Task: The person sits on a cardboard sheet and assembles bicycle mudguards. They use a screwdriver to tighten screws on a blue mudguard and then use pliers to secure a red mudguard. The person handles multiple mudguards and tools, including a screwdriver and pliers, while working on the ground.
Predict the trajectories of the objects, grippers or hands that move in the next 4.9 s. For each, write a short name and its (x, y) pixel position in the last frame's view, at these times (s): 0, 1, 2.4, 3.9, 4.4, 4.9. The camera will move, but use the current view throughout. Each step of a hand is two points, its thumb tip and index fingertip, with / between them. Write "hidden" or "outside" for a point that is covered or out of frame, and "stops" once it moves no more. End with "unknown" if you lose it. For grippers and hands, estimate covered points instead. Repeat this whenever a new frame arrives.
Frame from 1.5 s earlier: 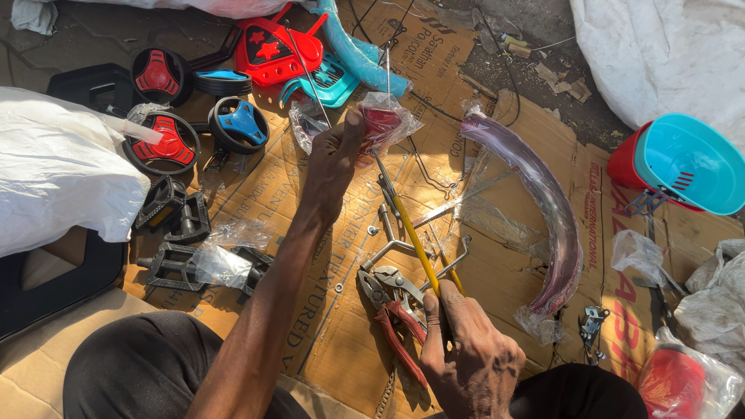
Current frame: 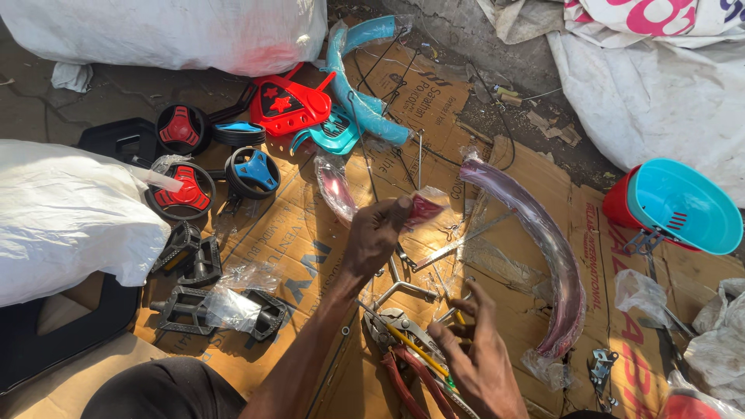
short red mudguard in plastic wrap: (355, 218) (338, 75) (354, 128) stops
long red mudguard in plastic wrap: (552, 242) (552, 242) (505, 182) (331, 234) (303, 247) (303, 243)
flat metal strip: (463, 240) (463, 240) (398, 197) (389, 210) stops
left hand: (404, 203)/(418, 218) (348, 194)/(341, 179) (378, 209)/(373, 210) (286, 203)/(288, 207) (292, 215)/(265, 241) (423, 254)/(424, 241)
right hand: (441, 325)/(472, 289) (396, 102)/(394, 108) (529, 251)/(525, 224) (401, 269)/(396, 259) (410, 265)/(407, 262) (432, 248)/(425, 249)

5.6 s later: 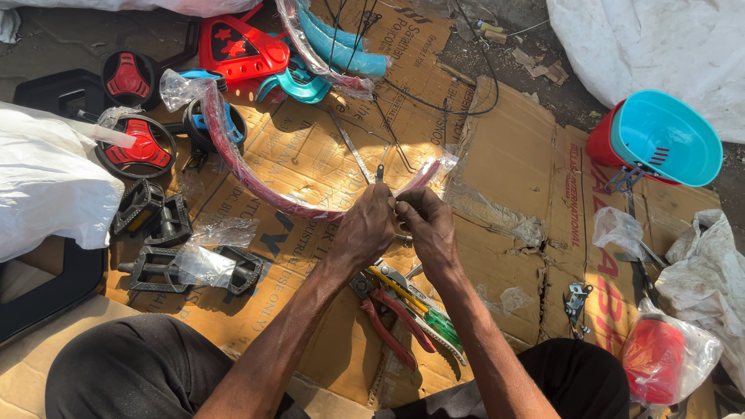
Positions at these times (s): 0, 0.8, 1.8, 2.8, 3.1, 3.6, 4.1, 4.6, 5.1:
long red mudguard in plastic wrap: (275, 198) (276, 193) (288, 197) (312, 205) (312, 201) (310, 204) (311, 205) (310, 204) (298, 197)
left hand: (391, 201)/(386, 205) (386, 188)/(384, 202) (394, 192)/(381, 207) (372, 142)/(377, 166) (368, 140)/(372, 170) (369, 144)/(376, 171) (368, 144)/(376, 167) (368, 144)/(378, 166) (390, 178)/(382, 154)
right hand: (402, 201)/(397, 203) (400, 198)/(389, 194) (444, 188)/(441, 189) (428, 173)/(426, 166) (429, 180)/(429, 171) (422, 180)/(427, 171) (417, 179)/(422, 172) (417, 179)/(418, 173) (412, 177)/(415, 158)

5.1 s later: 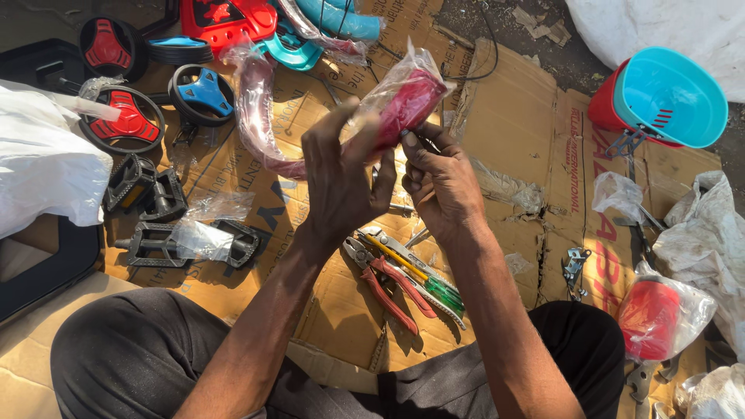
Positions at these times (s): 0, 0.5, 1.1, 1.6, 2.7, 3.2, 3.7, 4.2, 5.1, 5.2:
long red mudguard in plastic wrap: (291, 168) (269, 99) (342, 297) (285, 302) (309, 312) (309, 312) (307, 315) (309, 316) (311, 322) (310, 323)
small silver screw: (405, 134) (393, 117) (437, 173) hidden hidden hidden hidden hidden hidden hidden
left hand: (386, 145)/(378, 120) (313, 95)/(302, 64) (302, 121)/(305, 108) (348, 182)/(360, 176) (370, 187)/(381, 183) (365, 190)/(377, 189) (373, 190)/(379, 188) (368, 196)/(376, 194) stops
right hand: (409, 145)/(411, 125) (409, 129)/(407, 116) (454, 169)/(442, 177) (385, 175)/(377, 167) (375, 193)/(372, 178) (379, 188)/(374, 177) (379, 184)/(376, 180) (377, 183)/(374, 178) (412, 153)/(407, 147) (433, 142)/(432, 130)

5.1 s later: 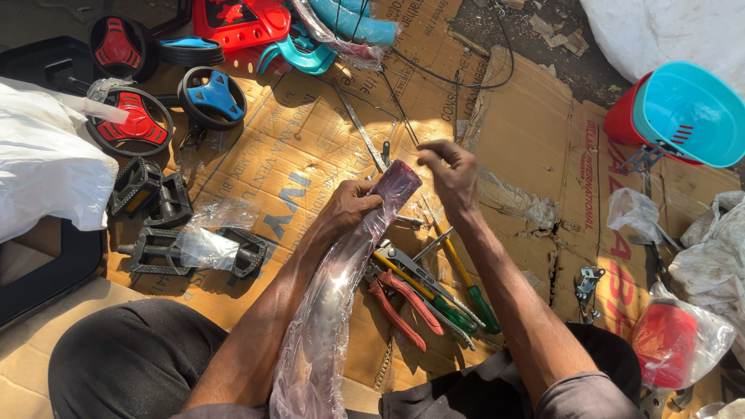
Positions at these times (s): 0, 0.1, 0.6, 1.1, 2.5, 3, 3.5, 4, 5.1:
long red mudguard in plastic wrap: (317, 332) (315, 333) (310, 326) (313, 326) (317, 319) (311, 303) (313, 323) (310, 325) (308, 329)
black wire mudguard stay: (414, 140) (414, 140) (437, 131) (375, 231) (387, 195) (380, 204) stops
left hand: (382, 200)/(387, 204) (381, 199)/(387, 203) (374, 198)/(380, 200) (374, 199)/(380, 201) (369, 197)/(369, 206) (370, 197)/(367, 209) (374, 195)/(365, 209) (376, 199)/(371, 208) (381, 198)/(381, 204)
right hand: (425, 162)/(420, 155) (446, 151)/(445, 138) (445, 142)/(439, 143) (420, 239)/(398, 227) (429, 171)/(420, 179) (407, 206)/(399, 203) (448, 198)/(443, 190) (397, 185)/(395, 179) (388, 206)/(385, 195)

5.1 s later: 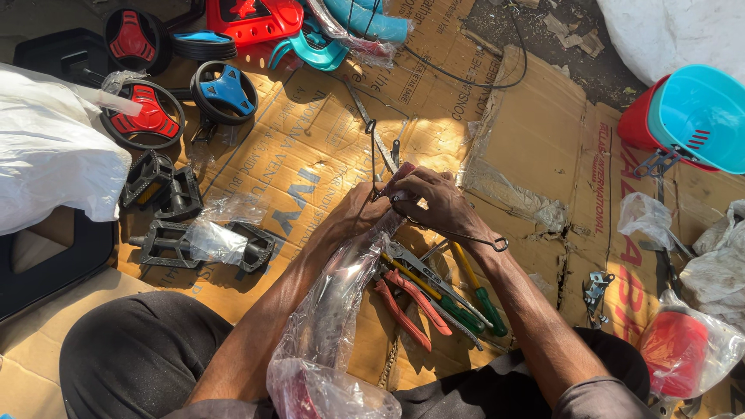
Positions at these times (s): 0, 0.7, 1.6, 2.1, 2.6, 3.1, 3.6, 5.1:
long red mudguard in plastic wrap: (317, 326) (319, 323) (319, 319) (325, 313) (325, 298) (298, 327) (350, 214) (314, 130)
black wire mudguard stay: (393, 204) (395, 204) (393, 207) (393, 206) (394, 195) (411, 203) (512, 146) (285, 43)
left hand: (391, 198)/(391, 205) (393, 197)/(389, 206) (389, 200)/(387, 208) (386, 200)/(388, 207) (393, 205)/(394, 209) (401, 196)/(408, 201) (313, 150)/(319, 153) (395, 132)/(393, 87)
right hand: (398, 207)/(396, 196) (397, 203)/(395, 195) (394, 203)/(397, 199) (396, 203)/(394, 198) (397, 191)/(399, 187) (419, 167)/(427, 140) (560, 90)/(538, 94) (445, 302)/(457, 296)

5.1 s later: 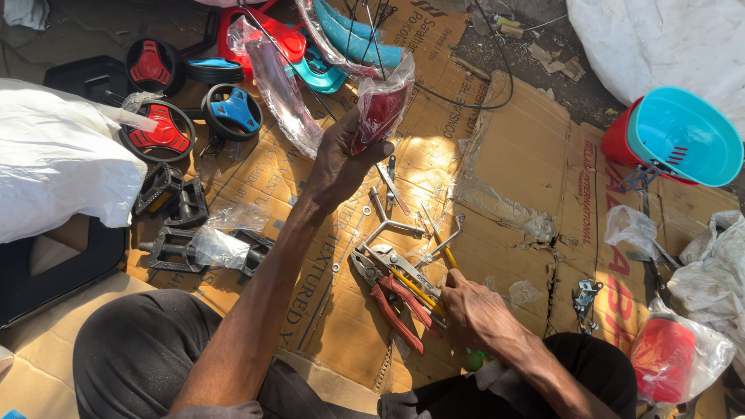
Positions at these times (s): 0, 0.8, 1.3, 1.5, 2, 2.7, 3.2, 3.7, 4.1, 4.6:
long red mudguard in plastic wrap: (317, 145) (327, 154) (321, 149) (319, 149) (316, 150) (308, 158) (385, 198) (412, 270) (309, 331) (324, 341)
yellow screwdriver with green handle: (433, 305) (472, 244) (463, 246) (456, 248) (449, 247) (435, 273) (441, 274) stops
black wire mudguard stay: (291, 68) (305, 67) (288, 62) (285, 62) (283, 59) (298, 51) (351, 84) (346, 163) (348, 168) (369, 179)
small silver screw: hidden hidden hidden hidden hidden hidden hidden hidden (348, 165) (364, 174)
left hand: (392, 147)/(390, 106) (407, 157)/(408, 125) (397, 143)/(393, 120) (398, 143)/(392, 123) (396, 143)/(389, 130) (399, 137)/(395, 108) (302, 95)/(328, 83) (346, 162)/(339, 162) (346, 171)/(348, 172) (359, 177)/(361, 184)
right hand: (444, 312)/(455, 306) (468, 238)/(458, 240) (470, 289)/(478, 244) (466, 291)/(472, 249) (457, 293)/(463, 252) (436, 289)/(457, 260) (435, 242)/(443, 205) (385, 332)/(368, 295) (389, 382)/(385, 360) (383, 318)/(403, 315)

